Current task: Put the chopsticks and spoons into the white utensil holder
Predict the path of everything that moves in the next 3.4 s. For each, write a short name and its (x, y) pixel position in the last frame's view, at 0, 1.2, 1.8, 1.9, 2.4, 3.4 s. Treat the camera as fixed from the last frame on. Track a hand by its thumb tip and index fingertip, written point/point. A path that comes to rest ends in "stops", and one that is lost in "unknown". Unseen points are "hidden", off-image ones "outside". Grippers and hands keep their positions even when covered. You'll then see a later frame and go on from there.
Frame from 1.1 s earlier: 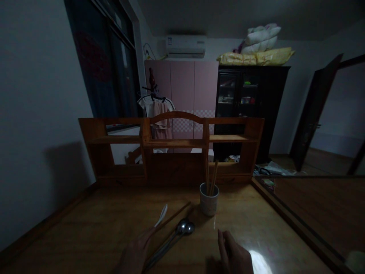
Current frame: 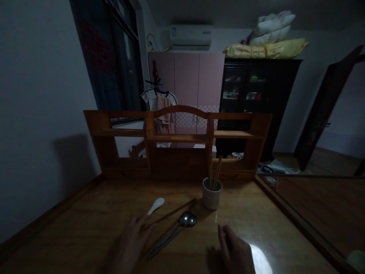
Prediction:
dark brown chopsticks: (170, 215) (156, 200) (185, 210) (194, 209) (212, 215) (212, 226)
left hand: (150, 226)/(152, 221) (149, 229)/(152, 219) (194, 239)/(198, 243) (199, 244)/(199, 240) (210, 249)/(212, 249) (209, 246)/(215, 243)
right hand: (221, 233)/(219, 238) (220, 233)/(219, 241) (219, 232)/(219, 242) (219, 235)/(217, 240) (217, 247)/(214, 234) (209, 213)/(202, 203)

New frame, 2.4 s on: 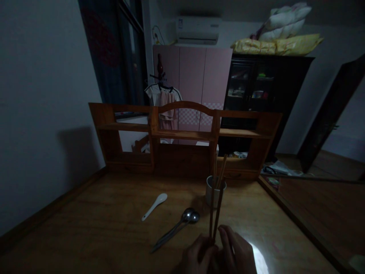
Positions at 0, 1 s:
dark brown chopsticks: (215, 213) (215, 225)
right hand: (221, 246)/(217, 233) (215, 213)/(208, 202)

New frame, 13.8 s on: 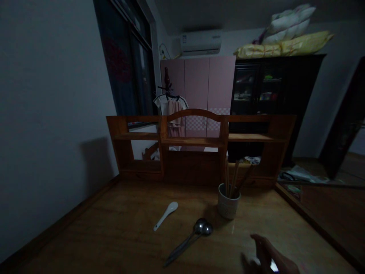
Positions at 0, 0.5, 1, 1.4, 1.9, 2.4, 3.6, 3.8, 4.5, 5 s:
metal spoon: (190, 237) (190, 237) (190, 237) (192, 234) (191, 229) (189, 215) (194, 234) stops

